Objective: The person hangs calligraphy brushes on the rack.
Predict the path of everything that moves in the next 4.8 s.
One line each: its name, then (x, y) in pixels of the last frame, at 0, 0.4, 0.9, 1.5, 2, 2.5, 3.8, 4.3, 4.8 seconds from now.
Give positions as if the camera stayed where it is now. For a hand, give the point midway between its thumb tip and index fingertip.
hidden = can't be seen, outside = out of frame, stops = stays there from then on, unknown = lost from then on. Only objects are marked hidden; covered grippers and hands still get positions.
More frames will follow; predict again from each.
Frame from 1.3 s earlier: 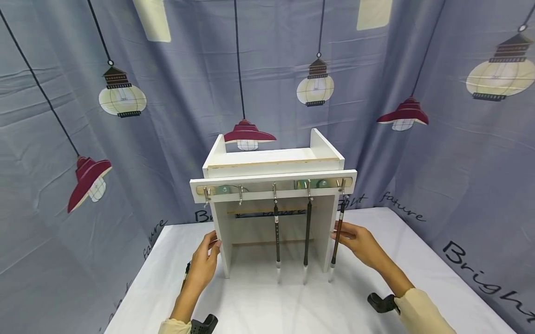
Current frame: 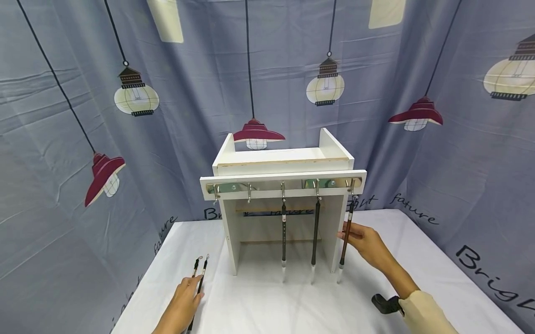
dark brown calligraphy brush: (198, 293) (199, 290) (200, 289) (200, 289) (201, 287) (201, 284) (226, 258) (230, 254) (232, 252)
left hand: (210, 286) (207, 295) (206, 294) (205, 293) (206, 294) (205, 290) (228, 267) (232, 262) (234, 259)

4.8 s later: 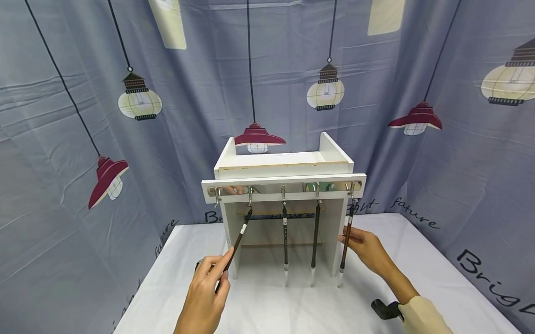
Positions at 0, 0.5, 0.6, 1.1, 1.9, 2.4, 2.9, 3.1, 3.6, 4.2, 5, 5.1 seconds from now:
dark brown calligraphy brush: (232, 254) (234, 253) (234, 253) (233, 252) (230, 254) (230, 253) (231, 251) (232, 250) (235, 252) (242, 251) (250, 247) (250, 247)
left hand: (235, 262) (237, 260) (237, 260) (235, 261) (232, 263) (232, 261) (232, 258) (233, 259) (237, 261) (247, 260) (257, 253) (257, 252)

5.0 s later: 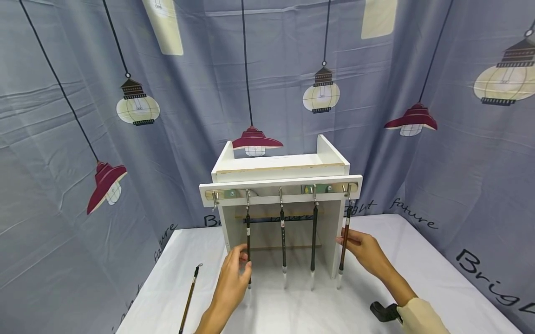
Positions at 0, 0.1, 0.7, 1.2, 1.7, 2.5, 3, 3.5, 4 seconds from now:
left hand: (255, 255) (256, 254) (258, 253) (260, 253) (250, 258) (201, 284) (198, 298) (198, 301) (198, 303)

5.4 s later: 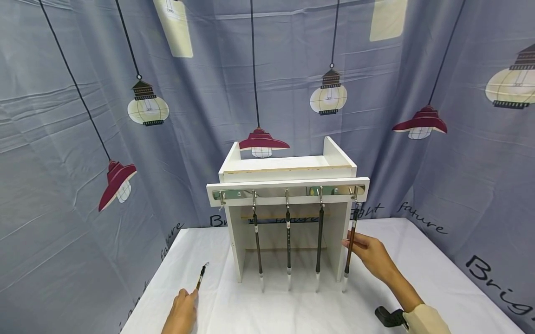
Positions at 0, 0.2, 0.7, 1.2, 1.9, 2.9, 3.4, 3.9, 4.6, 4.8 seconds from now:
light brown calligraphy brush: (194, 297) (195, 296) (194, 292) (194, 283) (197, 272) (196, 265) (198, 262) (201, 260) stops
left hand: (201, 300) (200, 300) (202, 293) (202, 284) (202, 278) (202, 271) (205, 269) stops

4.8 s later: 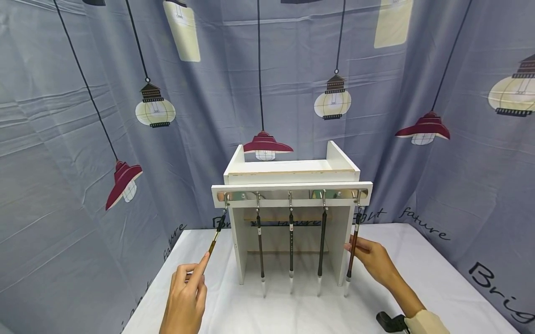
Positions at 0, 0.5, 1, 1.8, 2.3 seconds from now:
light brown calligraphy brush: (206, 259) (209, 258) (216, 258) (226, 257) (230, 254)
left hand: (211, 267) (214, 267) (220, 265) (232, 256) (237, 254)

